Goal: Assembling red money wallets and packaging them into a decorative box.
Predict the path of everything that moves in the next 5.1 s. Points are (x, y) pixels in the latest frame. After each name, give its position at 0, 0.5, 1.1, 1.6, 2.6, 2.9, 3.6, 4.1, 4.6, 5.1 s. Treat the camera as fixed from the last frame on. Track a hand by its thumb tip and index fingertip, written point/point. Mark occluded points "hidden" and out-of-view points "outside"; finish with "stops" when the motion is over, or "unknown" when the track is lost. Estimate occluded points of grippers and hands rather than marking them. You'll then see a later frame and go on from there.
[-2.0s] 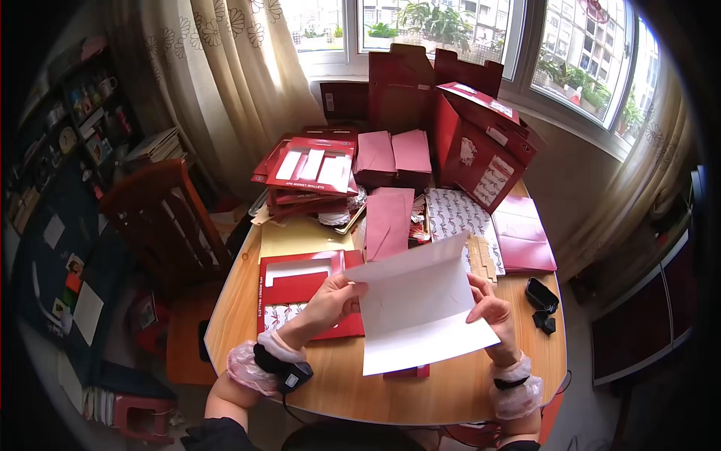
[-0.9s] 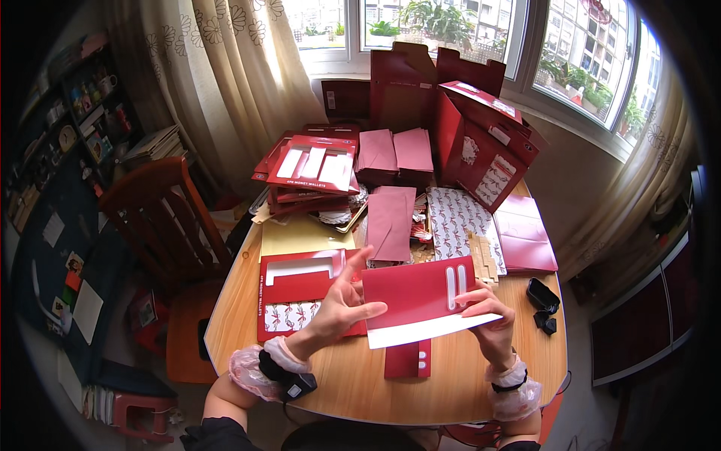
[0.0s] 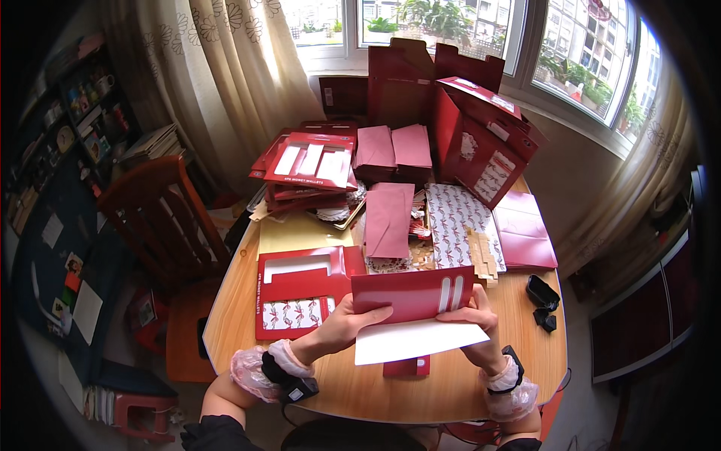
red folding money wallet card: (417, 312) (427, 308) (425, 355) (456, 329) (438, 348) stops
left hand: (387, 311)/(400, 296) (389, 327)/(404, 294) (407, 337)/(417, 331) (409, 369)/(432, 338) (407, 377)/(432, 352) (408, 378)/(431, 351) (410, 384)/(434, 350) (411, 380)/(436, 346) (412, 378)/(435, 342) unknown
right hand: (436, 333)/(438, 319) (456, 316)/(472, 298) (440, 357)/(437, 355) (468, 326)/(466, 330) (450, 348)/(459, 320) (441, 329)/(446, 301) (452, 309)/(458, 291) (436, 328)/(441, 300) stops

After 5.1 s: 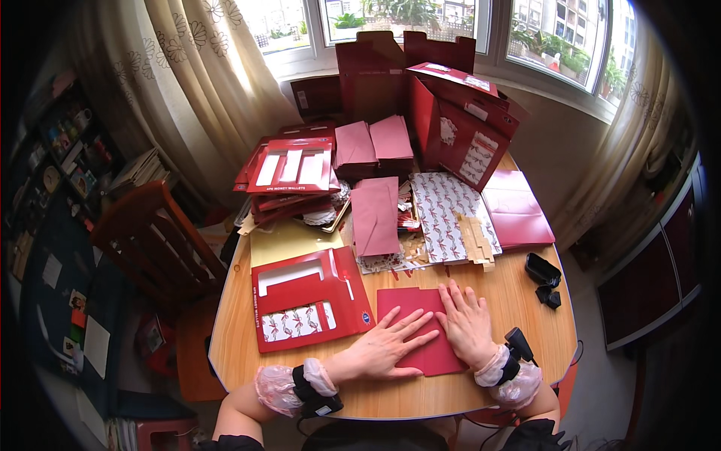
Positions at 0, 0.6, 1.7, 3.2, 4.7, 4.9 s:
small square adhesive pad: hidden hidden hidden (480, 241) (442, 304) (441, 304)
right hand: (438, 315)/(444, 285) (440, 314)/(446, 284) (485, 247)/(486, 243) (484, 238)/(487, 239) (447, 309)/(449, 305) (448, 309)/(449, 306)

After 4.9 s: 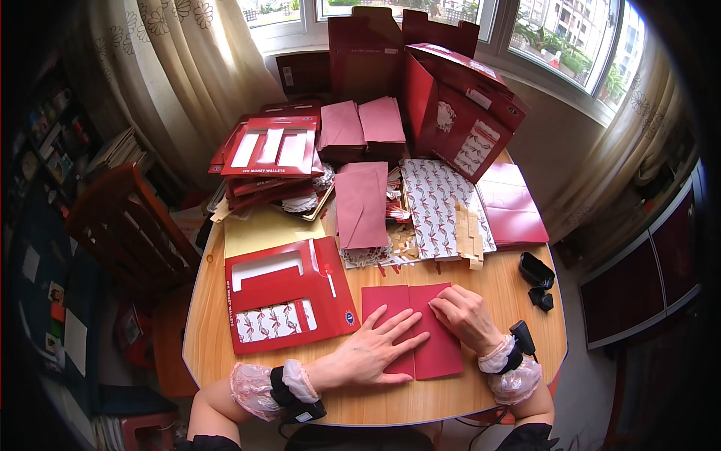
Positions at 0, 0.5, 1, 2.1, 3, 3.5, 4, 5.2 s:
right hand: (436, 308)/(438, 305) (435, 310)/(438, 307) (437, 313)/(438, 311) (433, 316)/(433, 311) (436, 307)/(439, 305) (433, 308)/(437, 307) (432, 266)/(432, 264) (376, 269)/(377, 266)

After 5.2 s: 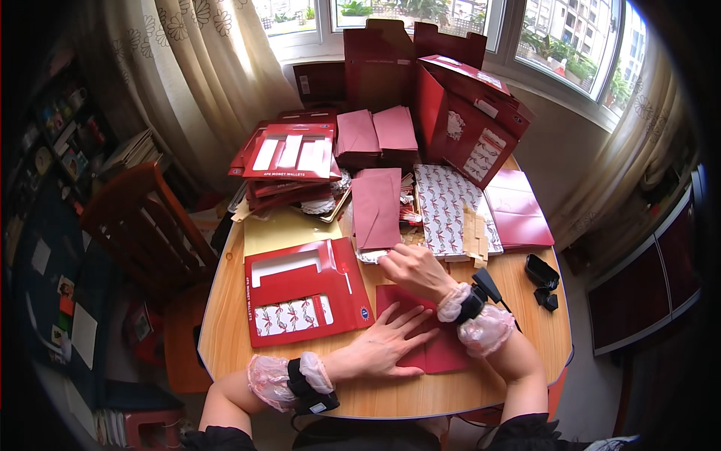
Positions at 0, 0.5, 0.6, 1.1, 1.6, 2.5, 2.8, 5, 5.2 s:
round white wreath decoration: (375, 256) (411, 324) (409, 328) (412, 331) (452, 308) (446, 318) stops
right hand: (390, 269)/(391, 266) (438, 328)/(436, 323) (426, 353)/(430, 342) (420, 351)/(414, 320) (458, 327)/(453, 293) (452, 336)/(444, 307) (452, 336)/(444, 308) (453, 332)/(443, 311) (452, 330)/(444, 300)

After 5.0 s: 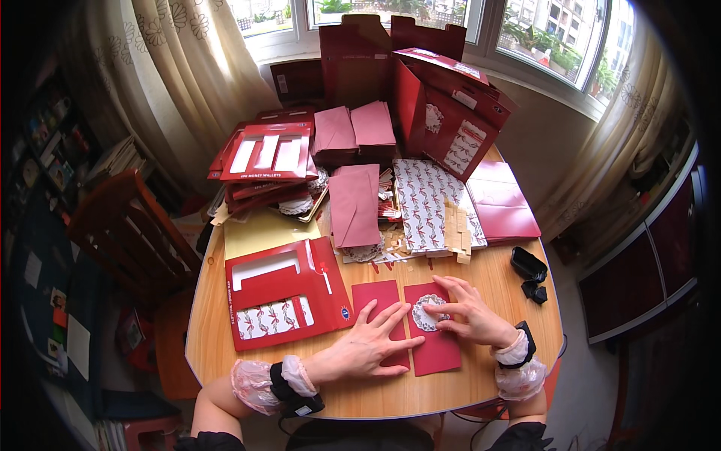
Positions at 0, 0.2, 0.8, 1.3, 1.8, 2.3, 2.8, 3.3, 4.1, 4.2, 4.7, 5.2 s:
red folding money wallet card: (433, 331) (433, 331) (433, 331) (433, 331) (430, 329) (439, 315) (458, 280) (455, 285) (451, 291) (450, 291) (489, 295) (528, 290)
red folding money wallet card: (379, 315) (379, 315) (379, 315) (379, 315) (368, 324) (377, 345) (390, 357) stops
round white wreath decoration: (430, 313) (429, 314) (431, 312) (430, 312) (431, 307) (432, 296) (457, 257) (452, 260) (448, 268) (448, 268) (458, 270) (470, 271)
pink envelope: (355, 206) (355, 206) (355, 206) (355, 206) (355, 206) (355, 206) (355, 206) (353, 200) (362, 198) (361, 199) (418, 193) (485, 261)
pink envelopes: hidden hidden hidden hidden hidden hidden hidden hidden hidden hidden (413, 195) (481, 263)
right hand: (439, 329)/(426, 307) (437, 327)/(427, 296) (432, 328)/(422, 298) (448, 296)/(456, 268) (432, 324)/(451, 284) (437, 305)/(435, 293) (462, 266)/(456, 252) (456, 271)/(452, 255) (454, 278)/(450, 262) (452, 279)/(449, 262) (486, 274)/(476, 258) (503, 276)/(489, 255)

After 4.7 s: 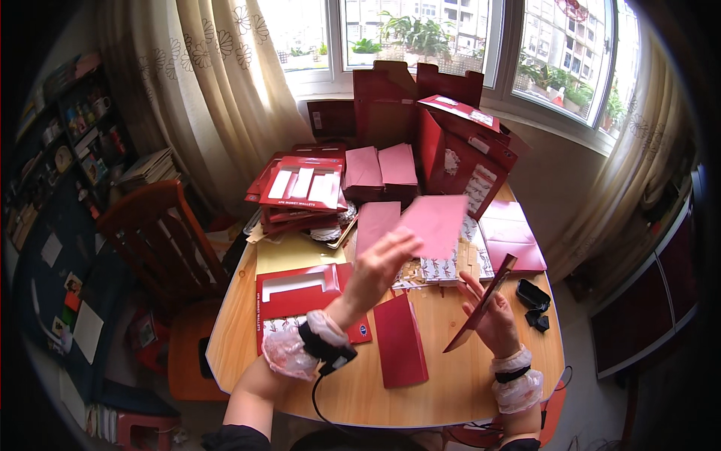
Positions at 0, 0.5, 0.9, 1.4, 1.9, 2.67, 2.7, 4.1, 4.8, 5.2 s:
red folding money wallet card: (481, 304) (507, 298) (476, 300) (449, 306) (413, 312) (408, 334) (408, 334) hidden hidden hidden
round white wreath decoration: (463, 295) (473, 296) (481, 296) hidden hidden hidden hidden hidden hidden hidden
pink envelope: (429, 227) (483, 284) (441, 328) (474, 296) (486, 302) (433, 319) (431, 317) (395, 319) (431, 283) (389, 311)
pink envelopes: (426, 229) (481, 286) (434, 330) (471, 297) (471, 310) (427, 321) (424, 319) (389, 316) (383, 310) (386, 315)
left hand: (408, 256)/(418, 240) (445, 335)/(463, 322) (427, 339)/(448, 308) (474, 329)/(443, 276) (410, 276)/(432, 295) (417, 303)/(431, 305) (415, 301)/(428, 304) (369, 287)/(412, 298) (349, 282)/(400, 286) (375, 287)/(404, 295)
right hand: (487, 299)/(479, 285) (501, 299)/(489, 280) (484, 308)/(476, 293) (448, 329)/(458, 312) (496, 301)/(531, 259) (456, 326)/(473, 293) (455, 323)/(475, 297) (430, 331)/(430, 335) (458, 314)/(459, 316) (425, 340)/(431, 345)

